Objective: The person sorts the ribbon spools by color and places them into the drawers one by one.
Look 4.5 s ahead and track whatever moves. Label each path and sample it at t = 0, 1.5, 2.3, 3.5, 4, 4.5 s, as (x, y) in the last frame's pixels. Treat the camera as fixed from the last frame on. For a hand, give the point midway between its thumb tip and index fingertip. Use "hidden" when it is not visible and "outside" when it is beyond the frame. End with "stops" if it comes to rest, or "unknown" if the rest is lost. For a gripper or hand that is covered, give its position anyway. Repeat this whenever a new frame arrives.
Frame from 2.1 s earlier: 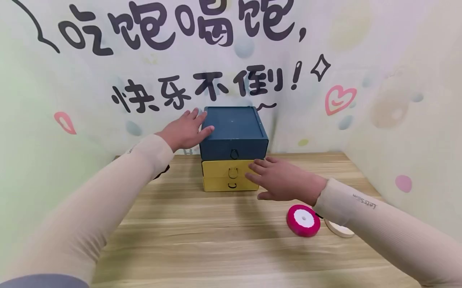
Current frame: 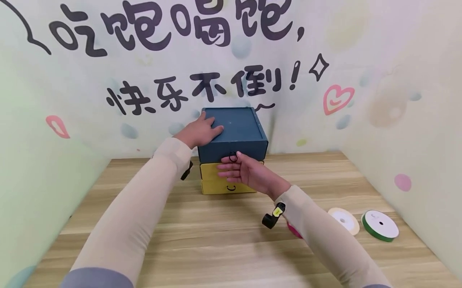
blue plastic drawer with loop handle: (232, 150) (233, 152) (234, 155) (234, 159) stops
right hand: (227, 157) (222, 162) (223, 169) (223, 178) (224, 182) (224, 183)

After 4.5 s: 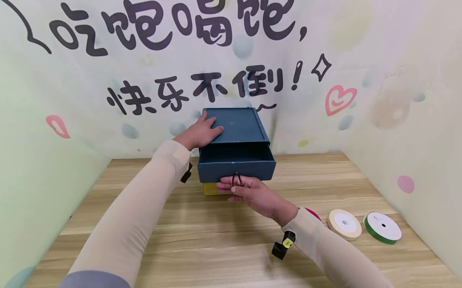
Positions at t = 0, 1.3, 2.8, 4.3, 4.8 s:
blue plastic drawer with loop handle: (236, 164) (237, 167) (238, 172) (239, 176) (239, 180)
right hand: (225, 184) (224, 191) (226, 203) (226, 212) (226, 219)

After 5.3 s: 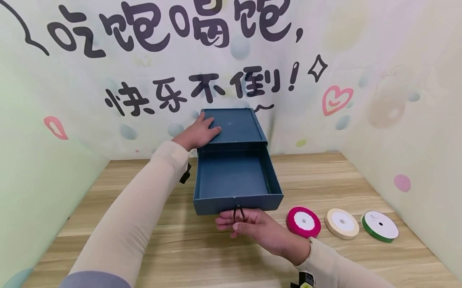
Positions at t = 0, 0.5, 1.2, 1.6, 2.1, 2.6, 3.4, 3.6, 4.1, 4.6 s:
right hand: (225, 221) (220, 242) (224, 258) (249, 239) (279, 208) (311, 185) (346, 191) (353, 197) (362, 212) (363, 218)

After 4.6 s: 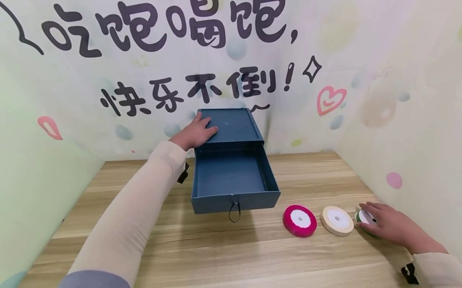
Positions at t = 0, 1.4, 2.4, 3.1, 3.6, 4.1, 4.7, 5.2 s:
green ribbon spool: (370, 221) (368, 219) (364, 208) (347, 191) (331, 183) (317, 177) (299, 164) (274, 150)
right hand: (357, 216) (358, 218) (355, 208) (335, 192) (320, 185) (310, 180) (290, 167) (266, 155)

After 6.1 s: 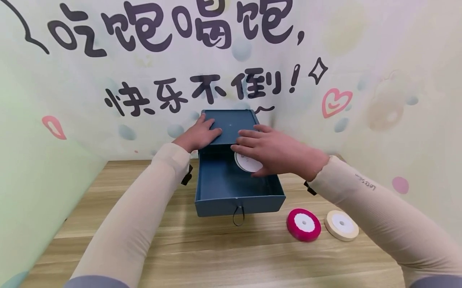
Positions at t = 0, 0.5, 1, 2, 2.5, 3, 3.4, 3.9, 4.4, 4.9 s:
blue plastic drawer with loop handle: (239, 182) (239, 182) (239, 182) (239, 182) (239, 182) (239, 182) (239, 182) (239, 182) (239, 182) (225, 186)
green ribbon spool: (249, 159) (243, 163) (239, 165) (236, 169) stops
right hand: (241, 163) (234, 166) (230, 168) (226, 171) (225, 171) (227, 168) (227, 176) (221, 187) (215, 184) (214, 179)

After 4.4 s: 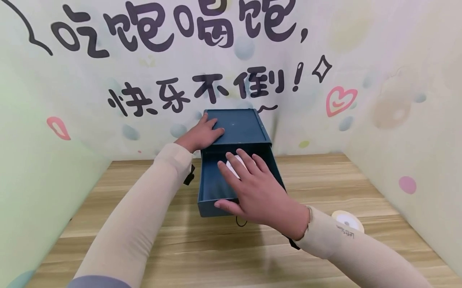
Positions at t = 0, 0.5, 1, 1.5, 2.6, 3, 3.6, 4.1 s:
blue plastic drawer with loop handle: (228, 188) (227, 187) (228, 185) (225, 180) (221, 167) (222, 170) (225, 162) (228, 160)
right hand: (218, 184) (216, 180) (216, 177) (216, 171) (217, 153) (218, 144) (218, 136) (218, 134)

